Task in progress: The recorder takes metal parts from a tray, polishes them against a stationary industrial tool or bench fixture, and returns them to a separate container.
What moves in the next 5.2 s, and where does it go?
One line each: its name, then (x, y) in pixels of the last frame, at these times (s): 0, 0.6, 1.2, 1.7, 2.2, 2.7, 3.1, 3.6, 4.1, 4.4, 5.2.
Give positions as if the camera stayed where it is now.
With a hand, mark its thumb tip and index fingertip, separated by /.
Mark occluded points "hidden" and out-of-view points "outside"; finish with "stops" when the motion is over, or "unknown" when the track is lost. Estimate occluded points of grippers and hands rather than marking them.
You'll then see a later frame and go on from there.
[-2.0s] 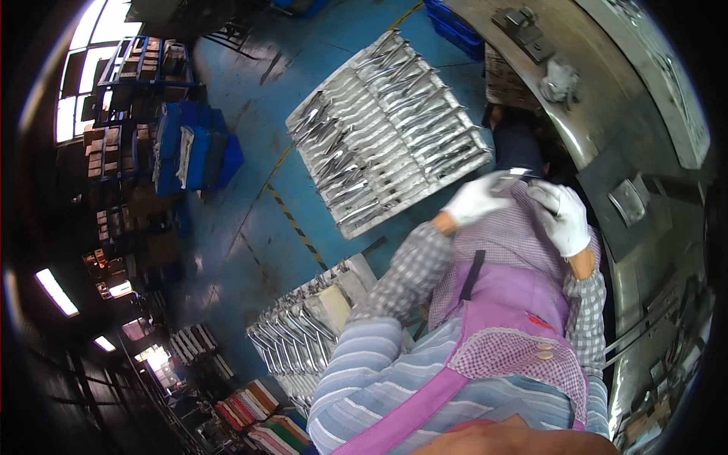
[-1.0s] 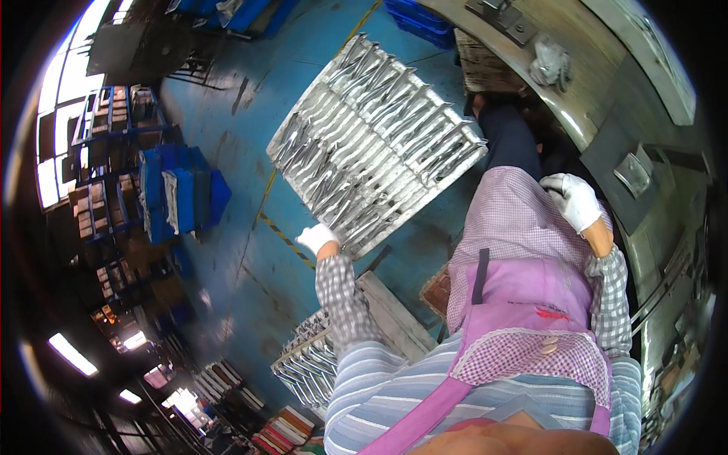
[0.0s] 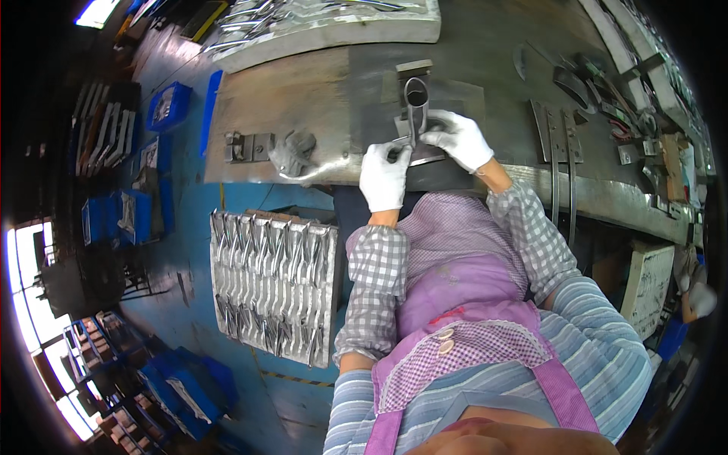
polished metal tube part: (416, 109) (416, 114) (341, 225) (295, 333) hidden hidden hidden hidden hidden hidden hidden
polished metal tube part: hidden hidden hidden hidden (280, 307) (454, 102) (430, 106) (416, 115) (417, 118) (421, 118) (415, 115)
left hand: (405, 149)/(394, 147) (412, 151)/(397, 153) (349, 240)/(338, 228) (297, 337)/(296, 334) (285, 304)/(281, 301) (417, 226)/(420, 217) (407, 149)/(401, 140) (415, 152)/(401, 153) stops
right hand: (425, 138)/(420, 117) (436, 150)/(438, 141) (371, 251)/(358, 240) (386, 242)/(378, 236) (384, 243)/(379, 232) (427, 124)/(435, 119) (415, 132)/(424, 121) (442, 154)/(441, 141) (440, 155)/(441, 140) (440, 148)/(443, 141) (440, 154)/(443, 142)

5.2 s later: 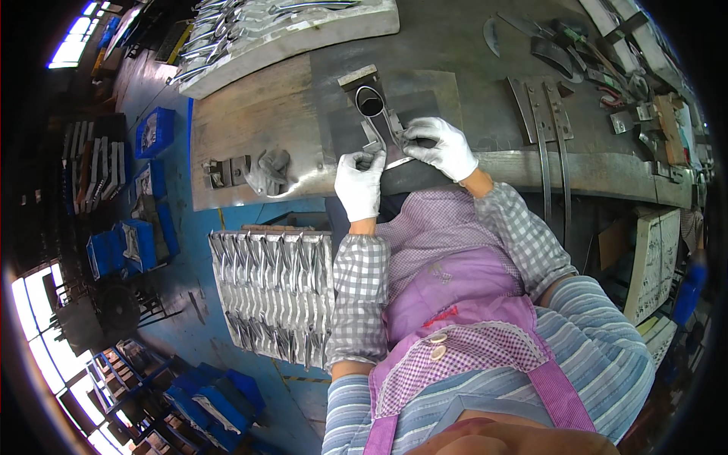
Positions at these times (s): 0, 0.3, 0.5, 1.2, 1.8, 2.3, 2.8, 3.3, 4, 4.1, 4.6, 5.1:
polished metal tube part: (377, 116) (383, 110) (379, 119) (293, 334) hidden hidden hidden hidden hidden hidden hidden hidden
polished metal tube part: hidden hidden hidden hidden hidden (285, 345) (272, 322) (409, 108) (383, 115) (384, 116) (363, 140) (286, 344)
left hand: (383, 154)/(368, 159) (385, 147)/(372, 152) (373, 167)/(361, 167) (301, 336)/(294, 331) (307, 355)/(305, 350) (288, 352)/(290, 351) (287, 334)/(281, 332) (391, 207)/(391, 197) (384, 153)/(371, 158) (386, 155)/(371, 157) (357, 173)/(347, 165) (294, 351)/(289, 350)
right hand: (409, 153)/(409, 139) (415, 140)/(413, 129) (385, 153)/(382, 135) (357, 241)/(346, 243) (377, 234)/(369, 233) (377, 234)/(371, 233) (365, 246)/(358, 240) (388, 137)/(398, 125) (413, 156)/(410, 146) (413, 153)/(412, 141) (371, 162)/(374, 139) (362, 236)/(356, 232)

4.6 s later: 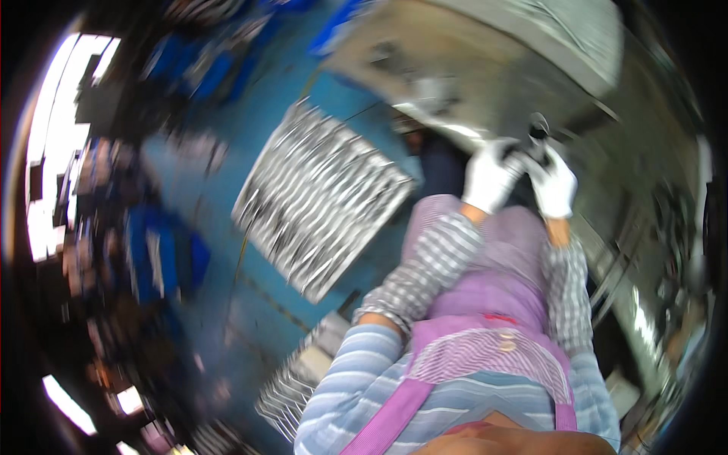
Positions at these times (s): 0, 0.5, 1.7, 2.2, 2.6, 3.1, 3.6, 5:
polished metal tube part: (537, 140) (289, 244) hidden hidden hidden hidden hidden hidden
polished metal tube part: hidden hidden (300, 217) (496, 187) (582, 143) (557, 140) (551, 140) (284, 233)
left hand: (523, 157)/(513, 145) (292, 256)/(288, 252) (304, 219)/(296, 216) (464, 190)/(478, 190) (520, 167)/(519, 161) (537, 161)/(524, 151) (534, 162)/(521, 156) (297, 233)/(294, 227)
right hand: (525, 158)/(537, 145) (467, 204)/(462, 197) (479, 219)/(474, 211) (479, 193)/(478, 173) (556, 159)/(562, 152) (555, 182)/(564, 172) (556, 180)/(565, 172) (474, 205)/(463, 201)

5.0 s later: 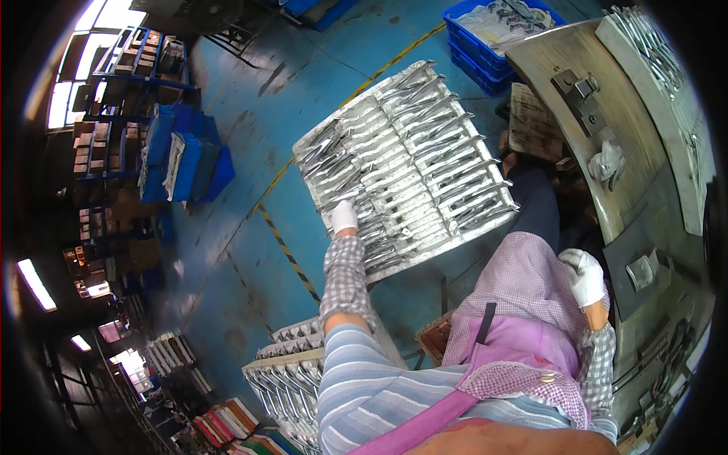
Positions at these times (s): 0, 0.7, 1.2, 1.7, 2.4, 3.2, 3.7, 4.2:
polished metal tube part: hidden (383, 203) (587, 291) (664, 266) (647, 252) (481, 213) (334, 190) (339, 205)
left hand: (360, 204)/(358, 196) (390, 225)/(389, 214) (564, 310)/(573, 302) (621, 263)/(622, 253) (627, 264)/(621, 251) (495, 222)/(487, 202) (336, 203)/(335, 195) (354, 219)/(355, 214)
right hand: (573, 270)/(567, 263) (517, 252)/(513, 229) (578, 303)/(577, 278) (649, 269)/(655, 263) (634, 283)/(641, 280) (532, 266)/(543, 257) (522, 283)/(533, 283) (528, 274)/(543, 275)

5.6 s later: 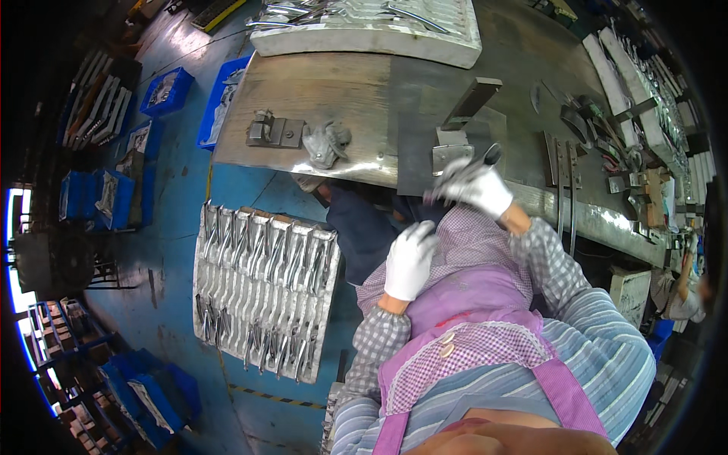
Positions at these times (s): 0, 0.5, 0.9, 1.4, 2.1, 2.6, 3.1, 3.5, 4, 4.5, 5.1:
polished metal tube part: (466, 174) (465, 129) (449, 129) (445, 135) (354, 240) (245, 329) hidden hidden hidden hidden hidden
polished metal tube part: hidden hidden hidden hidden hidden hidden hidden hidden (214, 317) (410, 213) (464, 129)
left hand: (430, 250)/(434, 239) (427, 171)/(424, 163) (439, 162)/(431, 158) (440, 165)/(429, 165) (366, 253)/(351, 230) (248, 330)/(245, 321) (248, 339)/(244, 334) (243, 342)/(246, 341) (219, 318)/(220, 323) (381, 226)/(398, 219) (446, 158)/(433, 157)
right hand: (441, 197)/(439, 196) (449, 149)/(457, 143) (460, 151)/(458, 135) (463, 166)/(467, 155) (387, 236)/(371, 238) (401, 240)/(391, 241) (412, 241)/(405, 240) (405, 242)/(399, 240) (406, 233)/(399, 231) (394, 232)/(383, 215) (469, 155)/(467, 136)

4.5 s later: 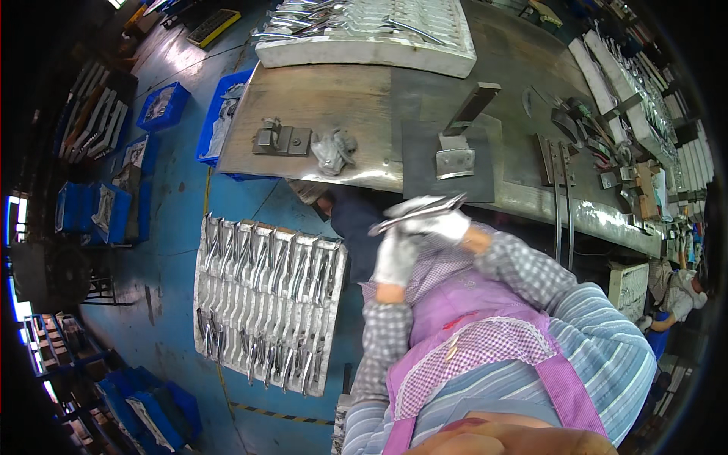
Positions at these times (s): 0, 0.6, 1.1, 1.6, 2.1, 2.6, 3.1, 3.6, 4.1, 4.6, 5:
polished metal tube part: (417, 213) (464, 134) (443, 136) (448, 135) (285, 298) (228, 333) hidden hidden hidden hidden hidden
polished metal tube part: hidden hidden hidden hidden hidden hidden (210, 341) (230, 337) (493, 164) (442, 195) (439, 202)
left hand: (389, 227)/(405, 221) (448, 162)/(436, 161) (443, 168)/(429, 170) (441, 167)/(426, 168) (294, 295)/(281, 289) (244, 336)/(239, 333) (221, 347)/(217, 347) (243, 343)/(236, 338) (308, 278)/(299, 274) (238, 363)/(232, 360) (231, 361)/(230, 361)
right hand: (404, 229)/(393, 214) (470, 158)/(467, 141) (467, 172)/(472, 158) (470, 161)/(468, 152) (399, 250)/(386, 240) (402, 242)/(392, 236) (413, 234)/(405, 227) (411, 236)/(402, 227) (473, 172)/(466, 170) (427, 207)/(421, 198) (428, 217)/(420, 206)

